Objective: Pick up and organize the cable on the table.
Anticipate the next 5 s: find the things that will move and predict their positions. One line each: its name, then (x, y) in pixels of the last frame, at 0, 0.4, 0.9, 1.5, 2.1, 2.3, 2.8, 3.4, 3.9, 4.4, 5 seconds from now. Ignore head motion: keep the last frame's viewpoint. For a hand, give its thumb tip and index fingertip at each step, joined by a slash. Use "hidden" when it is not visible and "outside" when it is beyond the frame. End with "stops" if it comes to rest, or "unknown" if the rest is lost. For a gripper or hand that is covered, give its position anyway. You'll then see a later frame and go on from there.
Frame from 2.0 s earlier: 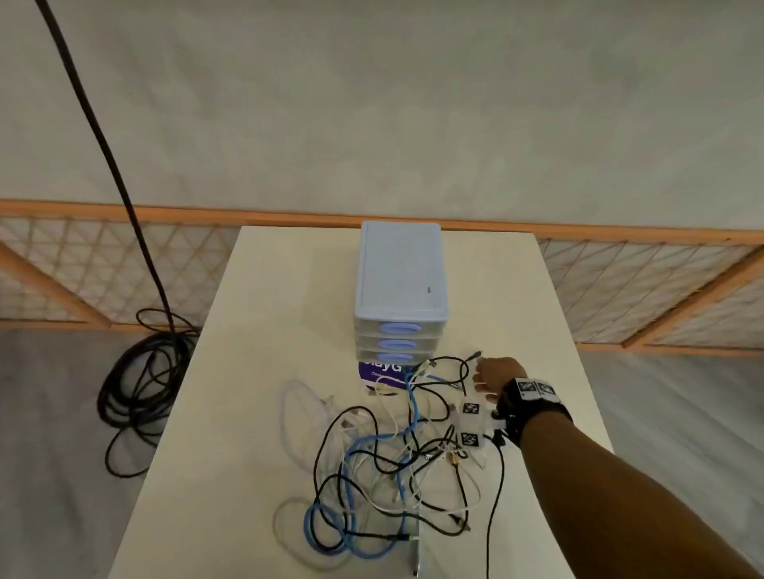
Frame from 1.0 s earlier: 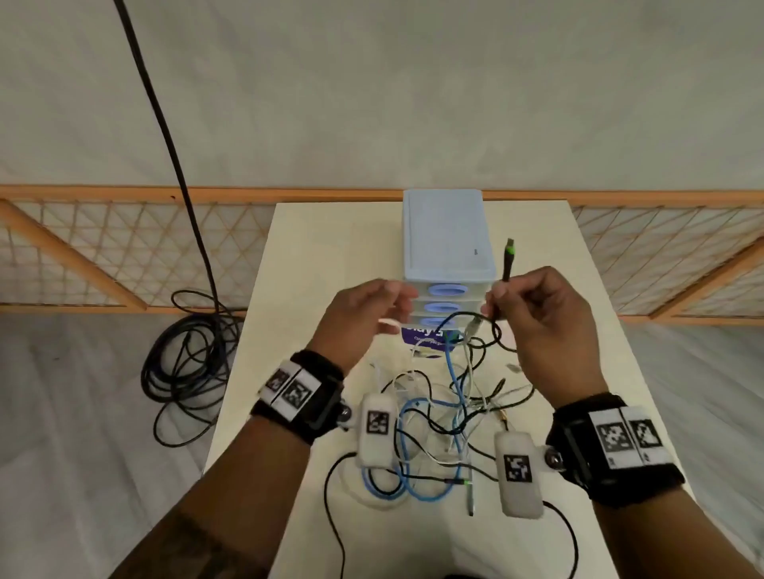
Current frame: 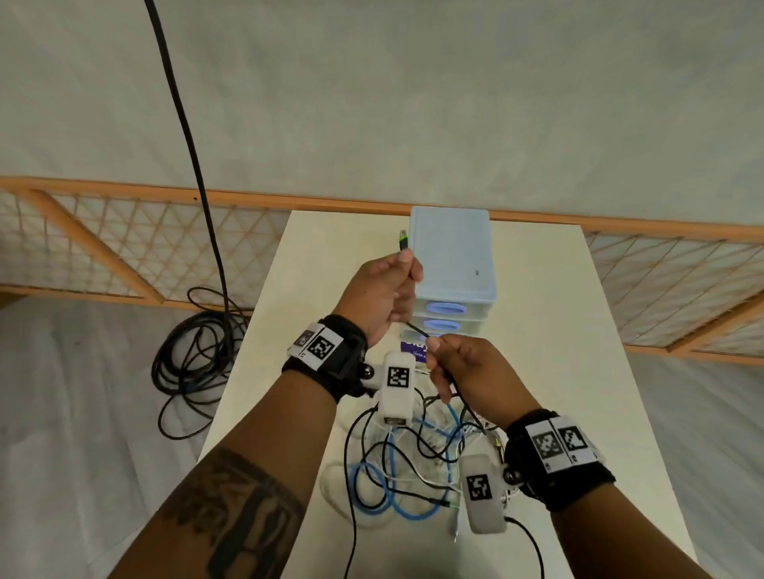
black cable with green plugs: (417, 330) (421, 318) (403, 312) (414, 320) (415, 318) (405, 316) (406, 319) (401, 306) (418, 319) (403, 298) (405, 282)
left hand: (406, 252)/(415, 281) (418, 315)/(414, 350) (376, 269)/(398, 281) (409, 302)/(417, 307) (417, 293)/(417, 306) (382, 259)/(387, 279) (405, 297)/(403, 306) (411, 305)/(416, 323) (433, 321)/(431, 341) (416, 308)/(415, 328) (416, 298)/(416, 320)
right hand: (430, 337)/(432, 374) (439, 311)/(423, 335) (422, 336)/(411, 354) (426, 341)/(414, 360) (429, 341)/(415, 361) (432, 357)/(428, 390) (424, 348)/(418, 374) (425, 354)/(420, 380) (432, 353)/(427, 378) (432, 358)/(433, 387) (433, 359)/(428, 386)

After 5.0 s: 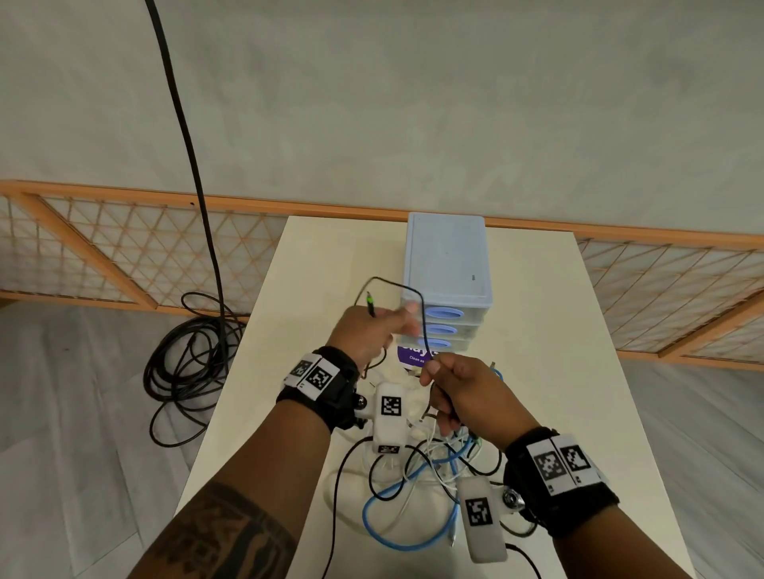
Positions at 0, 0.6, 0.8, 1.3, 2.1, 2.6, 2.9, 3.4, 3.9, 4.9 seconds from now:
black cable with green plugs: (403, 286) (401, 276) (405, 272) (383, 311) (366, 288) (372, 284) (371, 289) (377, 289) (386, 292) (391, 271)
white USB cable: (424, 460) (424, 460) (424, 460) (424, 460) (424, 460) (424, 460) (424, 460) (433, 410) (423, 361) (416, 358)
left hand: (414, 302)/(415, 324) (425, 339)/(416, 349) (415, 314)/(411, 326) (379, 296)/(378, 310) (344, 323)/(346, 328) (344, 311)/(351, 325) (349, 325)/(359, 335) (366, 334)/(377, 337) (397, 331)/(416, 341) (407, 306)/(388, 324)
right hand: (431, 363)/(427, 389) (425, 362)/(418, 384) (426, 354)/(415, 375) (426, 374)/(412, 371) (386, 324)/(384, 310) (421, 384)/(411, 384) (408, 397)/(410, 395) (431, 380)/(432, 382) (420, 335)/(420, 336) (432, 340)/(442, 374)

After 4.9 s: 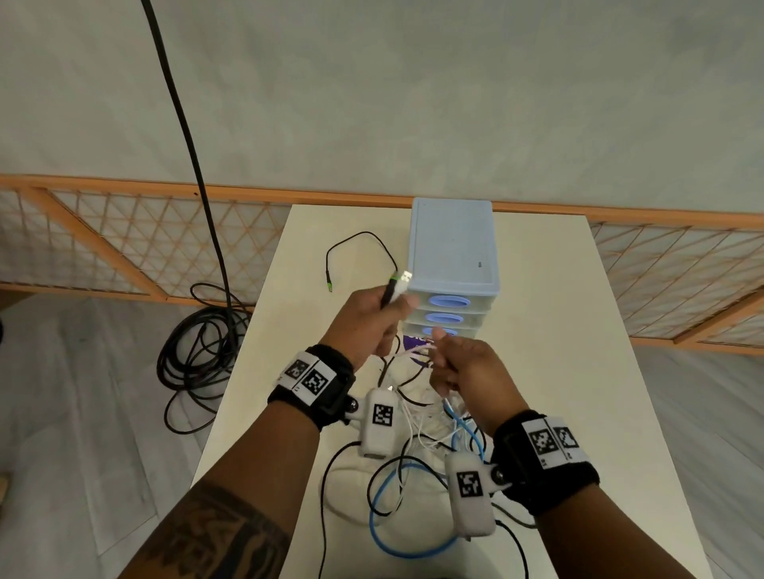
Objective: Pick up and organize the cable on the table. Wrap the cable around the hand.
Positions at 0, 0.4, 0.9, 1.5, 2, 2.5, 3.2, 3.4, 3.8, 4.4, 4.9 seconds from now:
black cable with green plugs: (393, 259) (394, 264) (392, 266) (394, 264) (394, 265) (389, 271) (387, 269) (390, 268) (391, 272) stops
white USB cable: (418, 350) (411, 312) (398, 318) (410, 320) (396, 319) (381, 348) (382, 356) (385, 361) (388, 371) (388, 376) (393, 378)
off-white cable with metal plugs: hidden hidden hidden hidden hidden hidden (425, 412) (425, 412) (425, 412) (425, 412) (455, 360)
left hand: (410, 295)/(390, 314) (401, 294)/(408, 316) (389, 283)/(400, 299) (403, 293)/(411, 310) (381, 281)/(389, 298) (354, 304)/(358, 307) (373, 280)/(362, 308) (369, 264)/(361, 306) (365, 273)/(358, 316) (373, 280)/(364, 320) (388, 313)/(378, 321)
right hand: (436, 329)/(446, 365) (425, 320)/(414, 341) (416, 333)/(410, 360) (424, 333)/(412, 353) (416, 349)/(397, 344) (404, 305)/(407, 340) (431, 352)/(419, 360) (440, 379)/(434, 390) (450, 358)/(451, 366) (435, 359)/(435, 361) (457, 307)/(456, 317)

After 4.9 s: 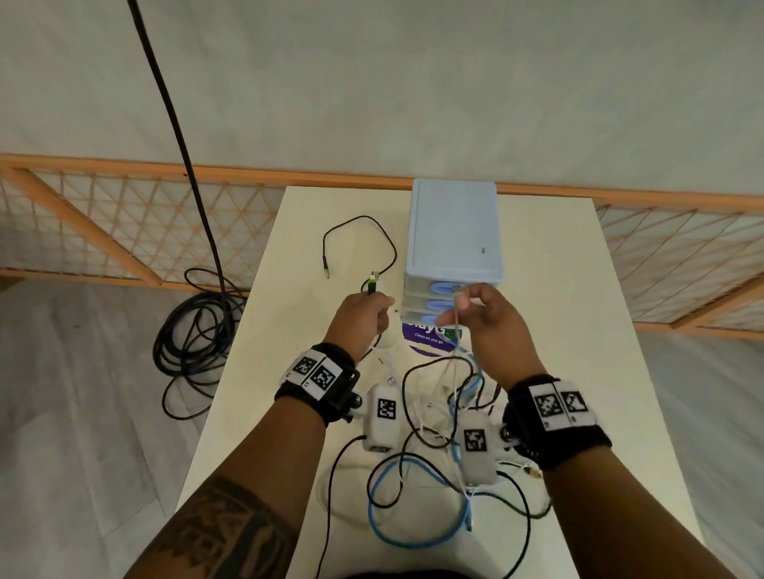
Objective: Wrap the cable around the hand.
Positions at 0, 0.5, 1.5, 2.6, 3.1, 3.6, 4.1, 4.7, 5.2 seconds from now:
black cable with green plugs: (393, 260) (393, 242) (389, 241) (392, 249) (391, 250) (390, 257) (390, 257) (391, 254) (391, 249)
white USB cable: (392, 370) (392, 359) (388, 351) (386, 340) (383, 335) (385, 335) (383, 332) hidden hidden
off-white cable with metal plugs: (456, 352) (433, 332) (400, 313) (410, 283) (391, 286) (385, 292) (383, 288) (389, 288) (394, 281)
left hand: (386, 302)/(376, 310) (402, 302)/(397, 305) (384, 260)/(393, 282) (407, 263)/(401, 293) (384, 246)/(382, 269) (375, 237)/(378, 264) (369, 245)/(366, 258) (380, 253)/(380, 268) (384, 255)/(382, 263)
right hand: (459, 296)/(457, 306) (427, 304)/(429, 292) (402, 329)/(410, 330) (418, 284)/(407, 312) (410, 307)/(394, 330) (418, 310)/(405, 332) (416, 317)/(401, 340) (421, 317)/(406, 335) (421, 304)/(403, 321)

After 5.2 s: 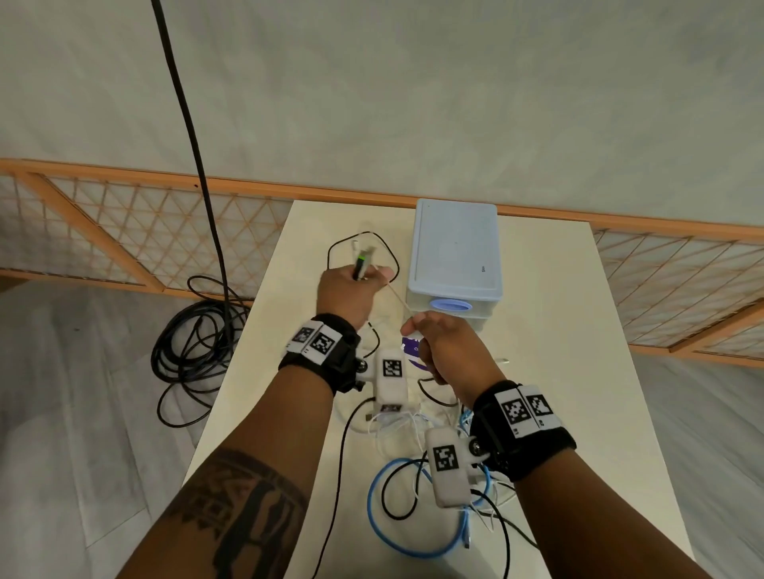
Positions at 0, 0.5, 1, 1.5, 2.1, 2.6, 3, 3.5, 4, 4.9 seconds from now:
white USB cable: hidden hidden hidden hidden (393, 346) (385, 354) (386, 354) (380, 350) (383, 351) (373, 342)
off-white cable with metal plugs: (398, 296) (387, 303) (394, 308) (415, 316) (395, 312) (403, 303) (402, 288) (392, 271) (377, 265) (376, 288)
left hand: (388, 270)/(386, 278) (360, 266)/(371, 269) (377, 274)/(386, 286) (423, 308)/(410, 320) (368, 285)/(378, 302) (377, 298)/(385, 309) (386, 299)/(392, 308) (370, 301)/(376, 306) (378, 296)/(386, 306) (344, 275)/(351, 272)
right hand: (423, 319)/(405, 335) (418, 329)/(406, 352) (420, 337)/(407, 358) (425, 333)/(410, 350) (413, 323)/(417, 357) (411, 306)/(400, 298) (411, 281)/(416, 281) (387, 287)/(405, 259) (392, 275)/(382, 290) (445, 310)/(433, 314)

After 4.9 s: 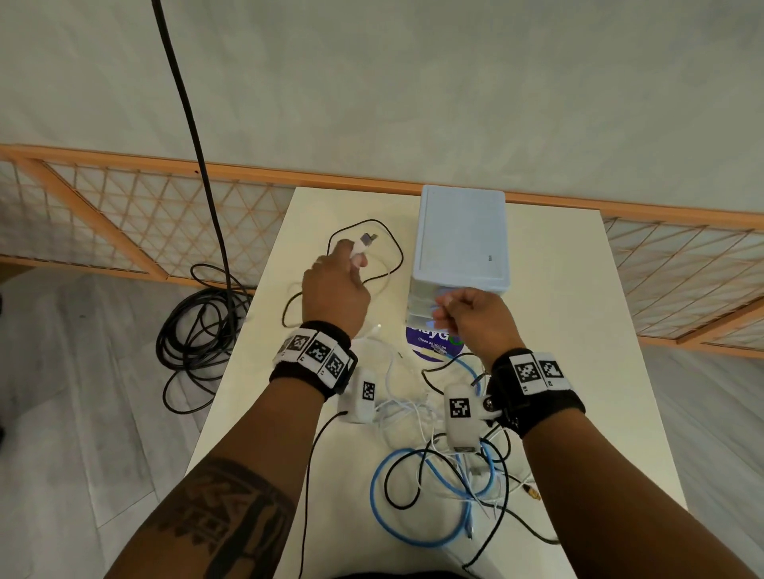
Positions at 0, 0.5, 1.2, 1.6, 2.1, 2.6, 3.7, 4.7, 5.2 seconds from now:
white USB cable: (376, 332) (395, 361) (394, 365) (397, 366) (406, 290) (411, 292) (406, 295) (393, 281) (388, 274)
off-white cable with metal plugs: (380, 277) (331, 306) (341, 304) (342, 319) (377, 275) (371, 278) (365, 276) stops
blue cable: (425, 494) (425, 494) (425, 494) (453, 484) (440, 522) (432, 519) (433, 508) (446, 496) (453, 419)
left hand: (347, 263)/(354, 260) (386, 295)/(395, 314) (400, 301)/(393, 319) (409, 304)/(408, 315) (424, 308)/(420, 320) (429, 308)/(424, 328) (424, 307)/(399, 335) (417, 294)/(412, 314) (415, 293)/(404, 307)
right hand: (450, 300)/(438, 304) (452, 347)/(443, 353) (448, 372)/(453, 375) (489, 305)/(478, 318) (447, 328)/(448, 312) (424, 325)/(441, 325) (433, 322)/(426, 342) (418, 313)/(411, 338) (422, 331)/(416, 350)

